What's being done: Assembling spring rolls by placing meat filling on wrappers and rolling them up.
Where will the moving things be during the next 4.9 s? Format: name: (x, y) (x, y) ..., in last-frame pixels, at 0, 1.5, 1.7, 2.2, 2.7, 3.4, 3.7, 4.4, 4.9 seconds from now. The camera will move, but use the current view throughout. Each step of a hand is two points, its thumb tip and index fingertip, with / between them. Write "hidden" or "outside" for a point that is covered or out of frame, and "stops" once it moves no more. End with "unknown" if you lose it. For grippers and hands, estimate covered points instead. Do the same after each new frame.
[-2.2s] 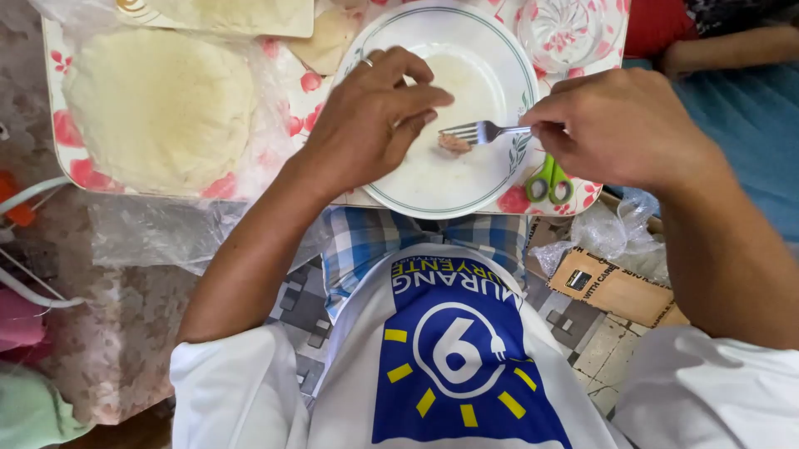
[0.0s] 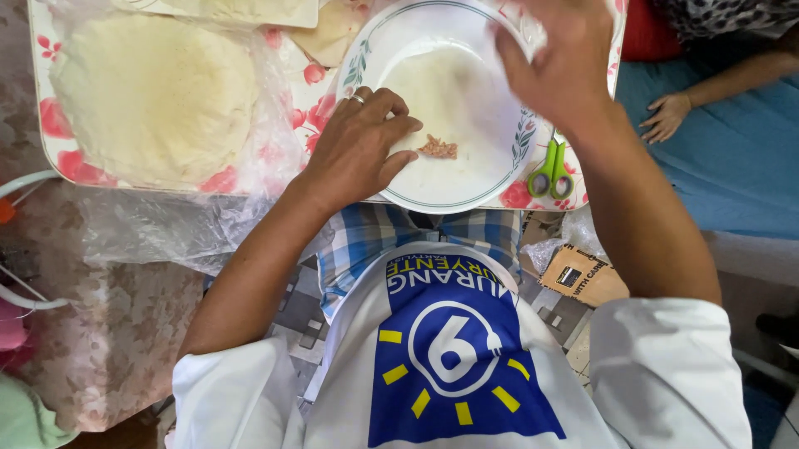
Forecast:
portion of pink meat filling: (437, 148) (434, 152) (435, 155) (436, 155) (444, 158) (446, 159) (445, 158) (451, 159) (451, 158)
left hand: (411, 156)/(415, 127) (428, 163)/(432, 147) (429, 161)/(434, 149) (433, 165)/(438, 146) (434, 161)/(435, 157) (434, 162)/(438, 155) stops
right hand: (484, 55)/(482, 30) (448, 159)/(448, 153) (449, 159)/(446, 152) (451, 163)/(446, 153) (456, 161)/(453, 155) (462, 177)/(459, 147) (462, 168)/(457, 152) (466, 164)/(462, 156) (473, 164)/(467, 152)

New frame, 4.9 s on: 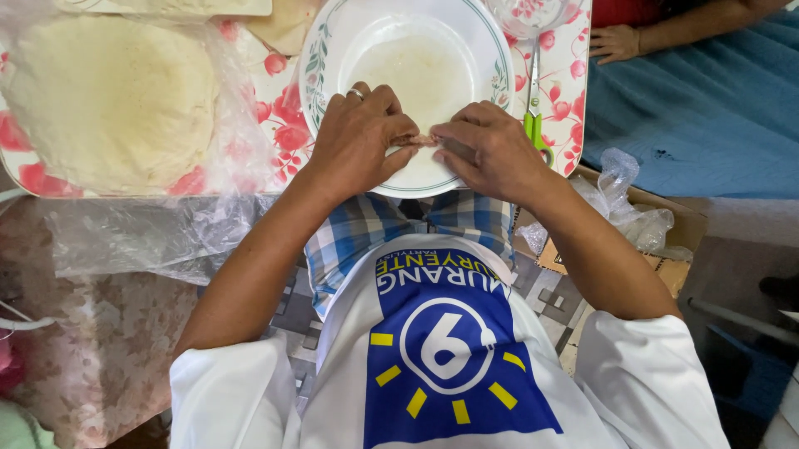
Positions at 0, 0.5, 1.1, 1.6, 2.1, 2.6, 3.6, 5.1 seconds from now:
portion of pink meat filling: (421, 140) (420, 140) (413, 141) (401, 139) (389, 136) (392, 137) (408, 141) (414, 140)
left hand: (407, 144)/(411, 138) (406, 145)/(411, 139) (399, 148)/(407, 136) (377, 142)/(386, 117) (372, 139)/(381, 119) (389, 137)/(392, 135) (395, 150)/(396, 125) (409, 147)/(398, 134)
right hand: (443, 144)/(436, 132) (439, 148)/(430, 132) (431, 143)/(424, 138) (415, 151)/(412, 129) (394, 136)/(395, 129) (396, 142)/(394, 135) (471, 121)/(464, 97) (429, 149)/(423, 129)

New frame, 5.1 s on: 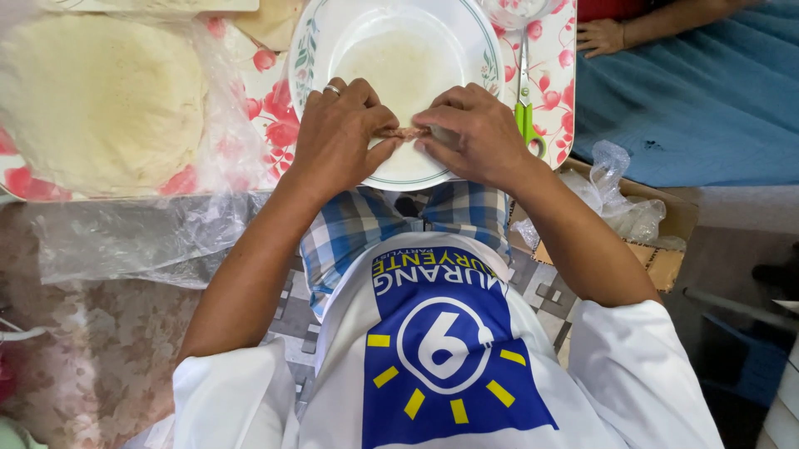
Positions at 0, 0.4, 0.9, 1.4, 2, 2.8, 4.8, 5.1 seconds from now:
left hand: (401, 139)/(390, 127) (399, 139)/(389, 129) (394, 141)/(389, 126) (397, 137)/(390, 129) (398, 139)/(386, 131) (405, 133)/(397, 127) (383, 130)/(387, 112) (366, 123)/(382, 105)
right hand: (421, 141)/(415, 120) (411, 146)/(412, 120) (420, 145)/(417, 120) (401, 135)/(398, 128) (412, 127)/(405, 124) (410, 131)/(404, 126) outside (425, 126)/(415, 98)

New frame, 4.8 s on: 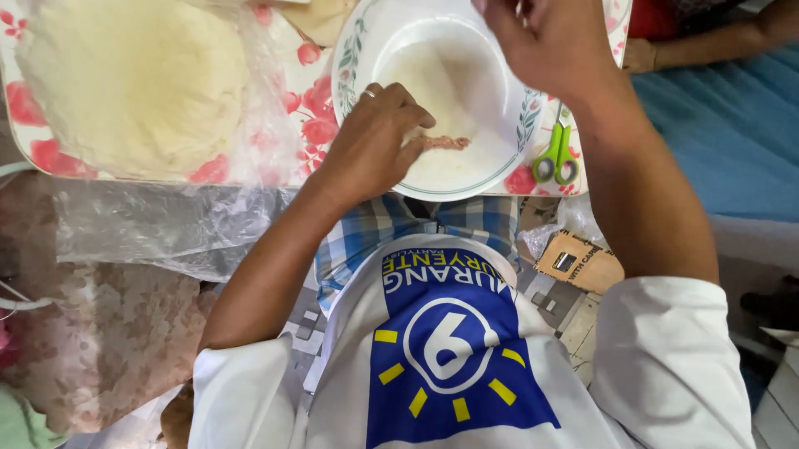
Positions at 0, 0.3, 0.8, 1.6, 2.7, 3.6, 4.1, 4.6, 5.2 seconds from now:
left hand: (425, 141)/(431, 123) (409, 132)/(428, 116) (430, 148)/(426, 133) (439, 153)/(434, 137) (429, 145)/(427, 139) (420, 158)/(429, 123) (408, 131)/(418, 110) (398, 114)/(414, 102) (423, 144)/(422, 139)
right hand: outside/(508, 14) (468, 142)/(464, 113) (447, 150)/(449, 140) (471, 154)/(475, 135) (442, 147)/(445, 139) (449, 163)/(450, 129) (476, 159)/(470, 121) (493, 144)/(488, 118) (480, 158)/(479, 123)

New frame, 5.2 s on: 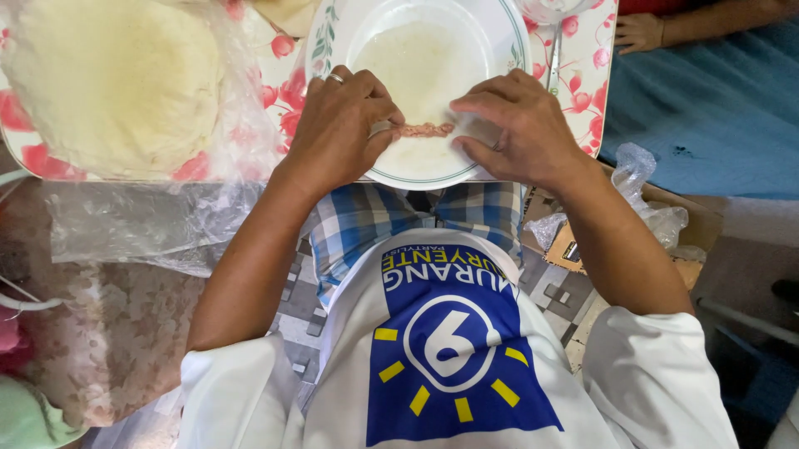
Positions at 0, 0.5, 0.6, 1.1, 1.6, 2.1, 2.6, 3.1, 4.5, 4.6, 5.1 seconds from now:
left hand: (397, 130)/(397, 125) (406, 133)/(402, 123) (404, 137)/(403, 123) (414, 137)/(411, 131) (419, 136)/(408, 130) (408, 140)/(407, 111) (386, 151)/(392, 100) (394, 170)/(407, 135) (382, 79)/(388, 69) (400, 104)/(404, 96) (411, 117)/(399, 127)
right hand: (457, 142)/(452, 105) (440, 136)/(435, 116) (445, 131)/(440, 115) (429, 135)/(431, 128) (427, 135)/(429, 124) (441, 130)/(442, 99) (433, 172)/(426, 136) (442, 145)/(426, 126) (421, 129)/(420, 115) stops

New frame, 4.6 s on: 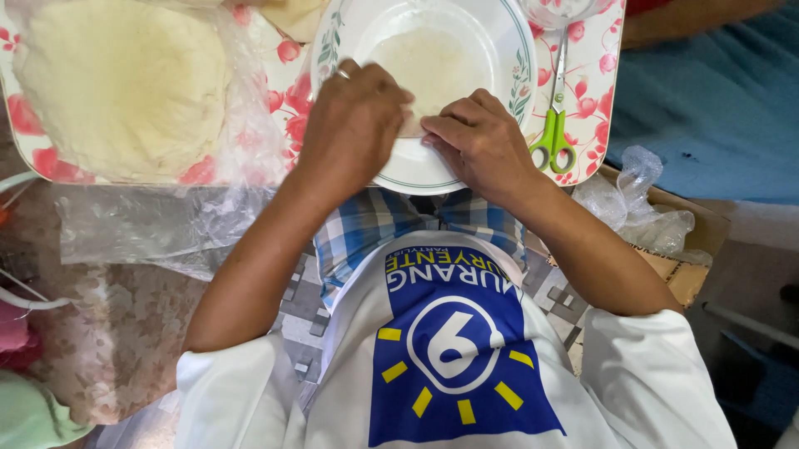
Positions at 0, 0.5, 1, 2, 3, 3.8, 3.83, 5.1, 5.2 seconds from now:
left hand: (405, 110)/(409, 101) (416, 123)/(404, 132) (406, 131)/(409, 130) (425, 135)/(428, 127) (420, 131)/(423, 127) (403, 134)/(407, 137) (404, 135)/(408, 134) (430, 125)/(423, 128) (430, 124)/(426, 127)
right hand: (425, 134)/(424, 120) (428, 132)/(426, 125) (437, 130)/(429, 125) (462, 137)/(450, 115) (457, 135)/(449, 126) (437, 137)/(430, 126) (440, 137)/(431, 122) (469, 112)/(469, 64) (469, 105)/(467, 68)

